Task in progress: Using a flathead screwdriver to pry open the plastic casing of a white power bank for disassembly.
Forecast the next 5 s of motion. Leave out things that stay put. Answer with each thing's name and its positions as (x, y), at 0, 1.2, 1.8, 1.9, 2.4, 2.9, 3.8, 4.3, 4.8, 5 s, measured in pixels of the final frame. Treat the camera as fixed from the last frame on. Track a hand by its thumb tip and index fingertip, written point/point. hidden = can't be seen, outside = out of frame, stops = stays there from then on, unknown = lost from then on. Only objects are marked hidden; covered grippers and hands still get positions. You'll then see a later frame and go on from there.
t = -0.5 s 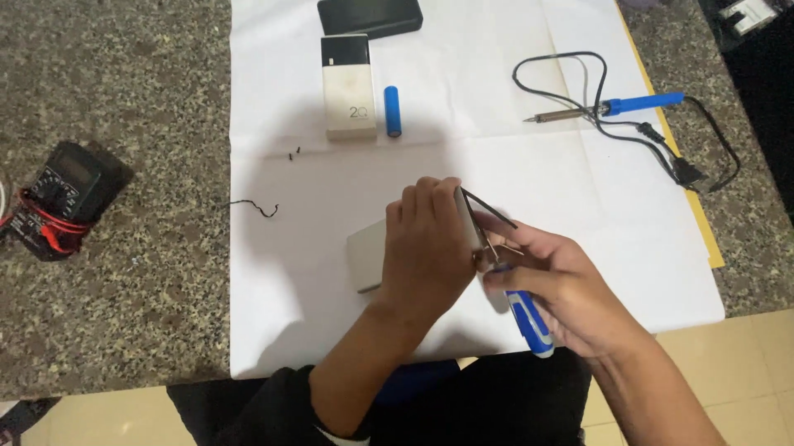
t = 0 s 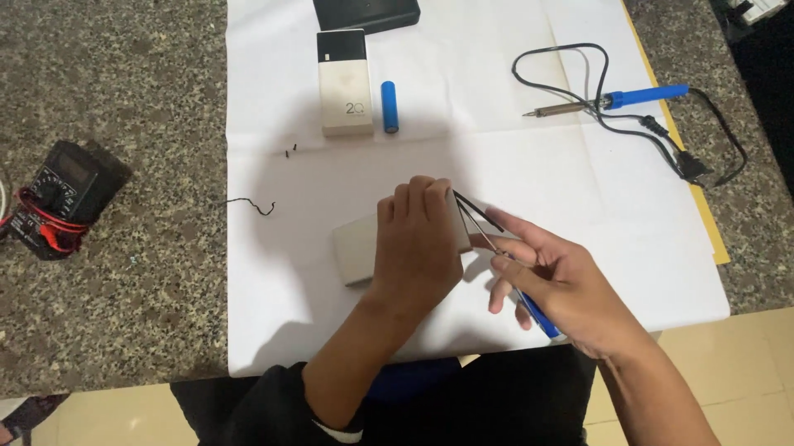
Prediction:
blue and white flathead screwdriver: (510, 273) (507, 271) (501, 272) (502, 273) (512, 287) (502, 275) (475, 275) (473, 282) stops
left hand: (441, 225)/(445, 189) (493, 252)/(442, 189) (439, 227)/(436, 186) (444, 227)/(434, 185) (432, 246)/(427, 186) (445, 239)/(432, 181) (454, 243)/(423, 184) (442, 238)/(428, 189) (430, 223)/(432, 195) (432, 225)/(434, 197)
right hand: (493, 264)/(483, 210) (491, 275)/(483, 226) (483, 275)/(476, 223) (483, 275)/(480, 221) (496, 279)/(473, 227) (482, 268)/(466, 220) (456, 272)/(455, 232) (457, 279)/(463, 242) (464, 281)/(470, 245) (465, 281)/(472, 245)

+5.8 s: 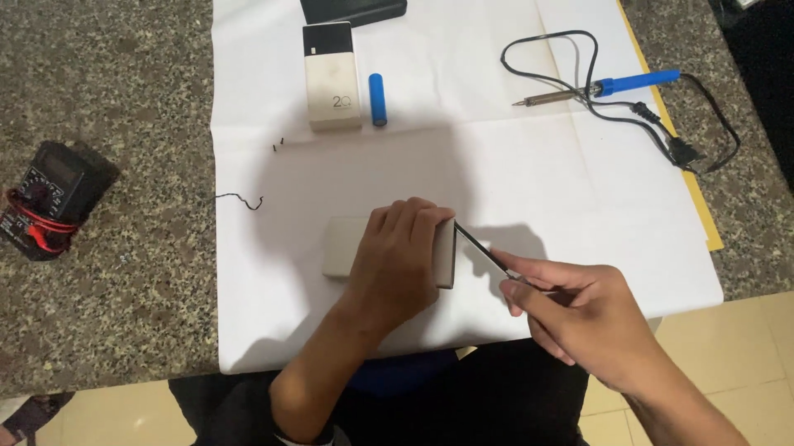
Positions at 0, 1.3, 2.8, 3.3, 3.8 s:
white power bank with loose end cap: (388, 250) (412, 250) (426, 226) (433, 224) (450, 235)
blue and white flathead screwdriver: (522, 282) (533, 261) (527, 232) (527, 230) (534, 223)
left hand: (421, 244)/(443, 216) (444, 255)/(455, 222) (479, 215)/(459, 205) (490, 220)/(468, 204) (478, 245)/(473, 197)
right hand: (507, 286)/(489, 253) (529, 272)/(492, 254) (507, 222)/(551, 292) (491, 235)/(499, 236) (482, 200)/(467, 197)

